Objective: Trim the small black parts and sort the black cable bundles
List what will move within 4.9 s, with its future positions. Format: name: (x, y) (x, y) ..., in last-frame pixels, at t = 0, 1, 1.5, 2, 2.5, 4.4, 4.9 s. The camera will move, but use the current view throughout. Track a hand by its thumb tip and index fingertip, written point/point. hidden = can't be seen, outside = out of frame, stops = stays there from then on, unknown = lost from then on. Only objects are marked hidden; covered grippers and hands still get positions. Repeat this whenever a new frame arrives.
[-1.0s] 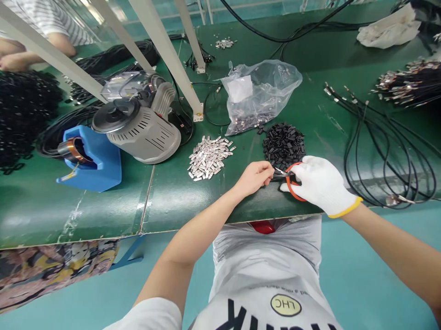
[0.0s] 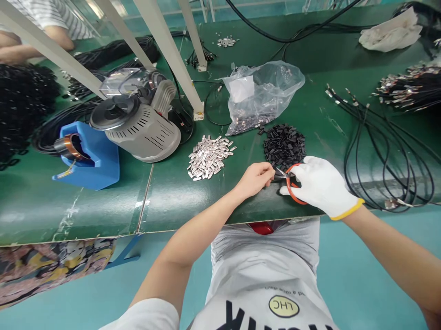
red-handled scissors: (289, 180) (289, 178) (291, 178) (300, 187) (302, 177) (328, 150) (331, 151)
clear plastic bag of parts: (262, 96) (262, 96) (262, 96) (262, 96) (262, 96) (256, 109) (256, 107)
left hand: (277, 172)/(272, 180) (276, 169)/(271, 176) (275, 169)/(273, 176) (281, 177)/(277, 184) (273, 165)/(268, 172) (256, 109)/(255, 109) (287, 152)/(286, 148)
right hand: (284, 190)/(298, 180) (288, 179)/(300, 180) (289, 182)/(302, 181) (292, 196)/(307, 198) (289, 179)/(301, 175) (318, 148)/(316, 149) (320, 145)/(318, 147)

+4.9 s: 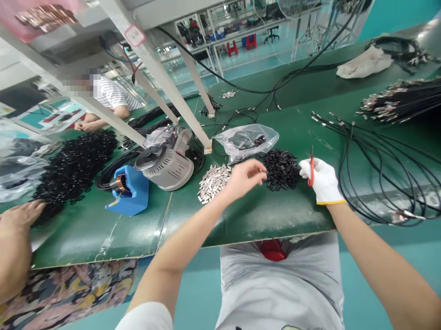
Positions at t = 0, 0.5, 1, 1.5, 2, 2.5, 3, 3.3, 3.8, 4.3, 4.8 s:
red-handled scissors: (311, 169) (295, 172) (280, 174) (278, 182) (287, 170) (279, 177) (267, 185) (269, 185) (269, 186) stops
small black and silver connector: hidden hidden hidden hidden hidden (252, 175) (253, 179) (254, 179) (255, 181) (255, 180) (258, 184)
pile of small black parts: (281, 170) (281, 170) (273, 158) stops
left hand: (265, 174)/(265, 171) (277, 189)/(277, 188) (272, 175)/(273, 174) (248, 184)/(250, 184) (257, 180)/(261, 178) (251, 176)/(253, 175) (251, 178)/(252, 178) (253, 179)/(253, 178) (253, 180)/(252, 180) (253, 179)/(253, 179) (257, 182)/(256, 184)

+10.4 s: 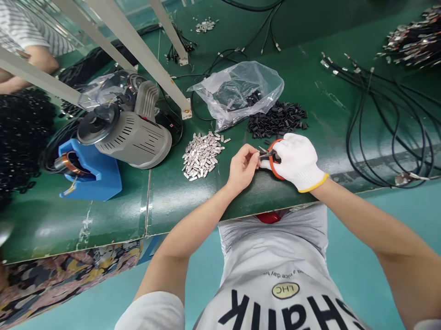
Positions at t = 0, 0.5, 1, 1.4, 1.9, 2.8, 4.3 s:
right hand: (263, 163)/(275, 154) (264, 161)/(276, 156) (265, 164)/(278, 155) (266, 164)/(282, 159) stops

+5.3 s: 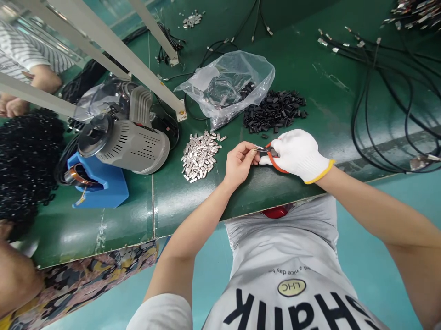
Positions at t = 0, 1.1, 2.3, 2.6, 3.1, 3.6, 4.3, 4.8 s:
right hand: (263, 158)/(279, 152) (264, 155)/(280, 151) (262, 156)/(276, 153) (262, 157)/(277, 154) (265, 152)/(281, 147) (262, 155)/(278, 149) (260, 161)/(278, 162) (261, 163)/(273, 164)

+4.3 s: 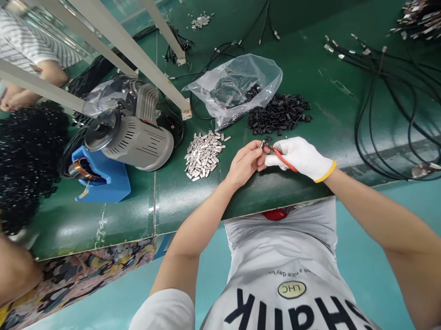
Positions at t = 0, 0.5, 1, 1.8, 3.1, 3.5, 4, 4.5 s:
left hand: (264, 146)/(268, 152) (265, 149)/(268, 153) (269, 151)/(263, 151) (254, 158)/(258, 146) (250, 158)/(242, 163) (248, 160)/(241, 163) (270, 158)/(262, 150) (262, 155)/(261, 154)
right hand: (264, 162)/(282, 164) (265, 164)/(278, 165) (265, 165)/(276, 167) (264, 165)/(275, 166) (266, 163)/(276, 165) (266, 163)/(278, 165) (264, 160)/(280, 159) (260, 168)/(271, 166)

